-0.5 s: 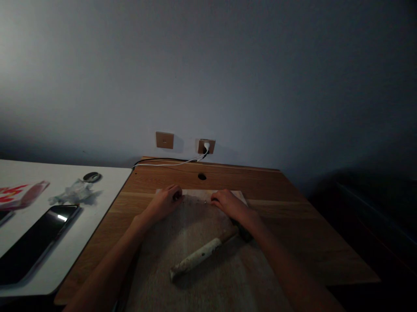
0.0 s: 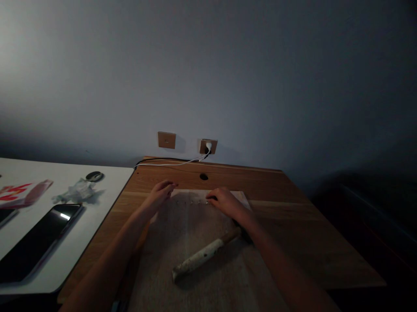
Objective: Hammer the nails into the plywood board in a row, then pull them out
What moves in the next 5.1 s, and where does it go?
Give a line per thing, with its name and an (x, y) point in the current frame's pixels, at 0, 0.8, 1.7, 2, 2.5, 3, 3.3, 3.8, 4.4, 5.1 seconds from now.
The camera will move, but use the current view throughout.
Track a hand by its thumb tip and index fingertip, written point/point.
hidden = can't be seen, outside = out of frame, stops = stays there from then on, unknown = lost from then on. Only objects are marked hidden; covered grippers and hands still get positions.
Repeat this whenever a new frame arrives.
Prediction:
left hand: (177, 185)/(176, 187) (184, 195)/(177, 203) (184, 188)/(181, 193) (182, 186)/(179, 191) (182, 186)/(176, 192) (182, 186)/(174, 194) (181, 187)/(175, 193) (177, 186)/(176, 188) stops
right hand: (210, 200)/(204, 200) (202, 201)/(199, 205) (201, 199)/(193, 201) (195, 200)/(188, 205) (189, 203)/(191, 205) (193, 201)/(191, 206) (192, 201)/(190, 205) (194, 201)/(190, 204) (193, 201)/(190, 206) (191, 200)/(186, 202)

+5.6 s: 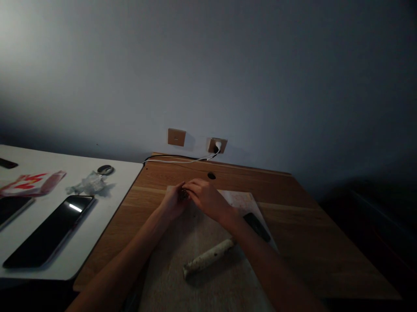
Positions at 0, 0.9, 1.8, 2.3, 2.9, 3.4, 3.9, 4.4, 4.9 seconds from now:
rubber mallet with pale handle: (230, 243) (230, 243) (230, 243) (230, 243) (230, 243) (230, 243) (230, 243) (240, 259) (289, 284)
plywood board: (211, 246) (211, 246) (211, 246) (204, 242) (165, 228) (197, 234) (221, 252) stops
bunch of small nails: (188, 195) (190, 199) (232, 243) stops
left hand: (188, 184)/(188, 185) (197, 186)/(191, 195) (202, 234)/(204, 229) unknown
right hand: (187, 192)/(180, 191) (203, 196)/(198, 190) (266, 270)/(258, 254) (268, 268)/(267, 254) (225, 259)/(223, 240) (258, 255)/(254, 242) (291, 275)/(284, 261) (238, 242)/(233, 255) (284, 283)/(278, 264)

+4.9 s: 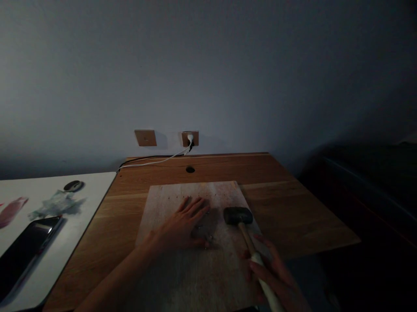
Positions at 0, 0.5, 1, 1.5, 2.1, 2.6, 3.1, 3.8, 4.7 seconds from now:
rubber mallet with pale handle: (255, 256) (254, 245) (253, 246) (259, 250) (265, 241) (264, 235) (263, 233) (263, 234) (261, 227)
left hand: (208, 243)/(211, 207) (207, 232)/(213, 211) (205, 240)/(210, 211) (209, 232)/(217, 220) (217, 221)/(217, 222) (223, 193)/(229, 191) (224, 194)/(230, 193) (225, 195)/(231, 194) (226, 197)/(227, 194)
right hand: (251, 256)/(251, 240) (247, 242)/(247, 222) (248, 244)/(245, 226) (254, 248)/(249, 228) (248, 222)/(245, 216) (249, 211)/(246, 206) (248, 210)/(246, 206) (247, 210)/(245, 207) (244, 203)/(242, 203)

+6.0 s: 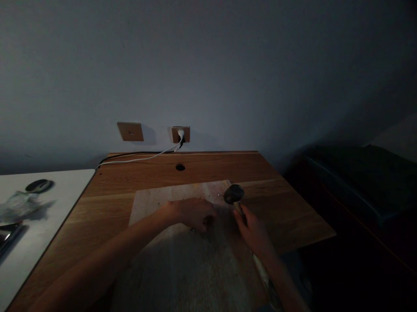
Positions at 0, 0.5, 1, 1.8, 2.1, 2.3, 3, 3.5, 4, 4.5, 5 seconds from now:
rubber mallet with pale handle: (249, 234) (249, 233) (250, 234) (250, 233) (250, 233) (250, 233) (236, 232) (239, 237) (242, 245) stops
left hand: (203, 229)/(206, 228) (202, 199)/(210, 196) (205, 196)/(213, 191) (207, 196)/(211, 194) (207, 196)/(210, 193) (206, 195)/(211, 194) (206, 196)/(210, 194) (206, 196)/(210, 195) (197, 219)/(203, 218) (194, 213)/(198, 213) (191, 195)/(200, 195)
right hand: (235, 210)/(232, 207) (235, 210)/(233, 207) (235, 210)/(232, 207) (235, 210)/(233, 206) (235, 209)/(233, 206) (235, 210)/(232, 207) (222, 209)/(219, 206) (223, 214)/(221, 210) (228, 221)/(225, 216) stops

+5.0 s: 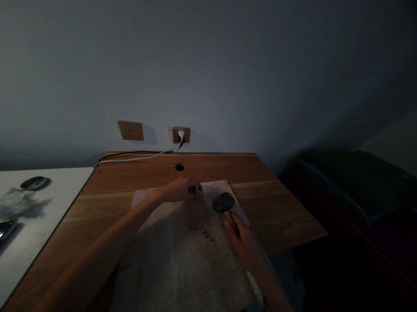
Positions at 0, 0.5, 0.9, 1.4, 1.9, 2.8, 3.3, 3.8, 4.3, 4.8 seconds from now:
rubber mallet with pale handle: (240, 244) (240, 244) (240, 244) (240, 243) (229, 233) (226, 232) (231, 241) stops
left hand: (191, 195)/(199, 195) (194, 195)/(200, 197) (197, 198)/(200, 195) (196, 199)/(200, 195) (196, 198)/(199, 196) (194, 198)/(199, 197) (193, 198)/(200, 195) (185, 230)/(193, 227) (182, 203)/(189, 203) (184, 195)/(189, 196)
right hand: (226, 220)/(223, 217) (227, 220)/(223, 217) (226, 220)/(223, 216) (226, 220)/(223, 217) (214, 210)/(211, 209) (210, 209)/(208, 210) (216, 219)/(213, 215) stops

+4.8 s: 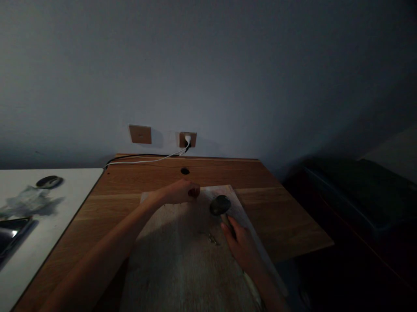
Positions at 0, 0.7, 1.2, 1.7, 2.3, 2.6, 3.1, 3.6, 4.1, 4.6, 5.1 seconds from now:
rubber mallet with pale handle: (238, 246) (238, 247) (237, 246) (235, 247) (225, 237) (225, 237) (224, 239) (234, 248) stops
small metal nail: (198, 192) (199, 193) (197, 197) (197, 198) stops
left hand: (190, 198)/(195, 199) (191, 199)/(196, 199) (191, 202)/(195, 202) (193, 202)/(196, 200) (191, 203)/(196, 200) (191, 203)/(195, 202) (191, 203)/(194, 202) (192, 206)/(196, 199) (199, 238)/(198, 235) (180, 205)/(184, 206) (183, 199)/(192, 201)
right hand: (222, 223)/(219, 221) (223, 222)/(219, 220) (222, 222)/(219, 220) (219, 224)/(215, 222) (208, 214)/(206, 213) (208, 214)/(205, 213) (207, 217)/(206, 212) (219, 227)/(217, 221) (221, 229)/(218, 222) stops

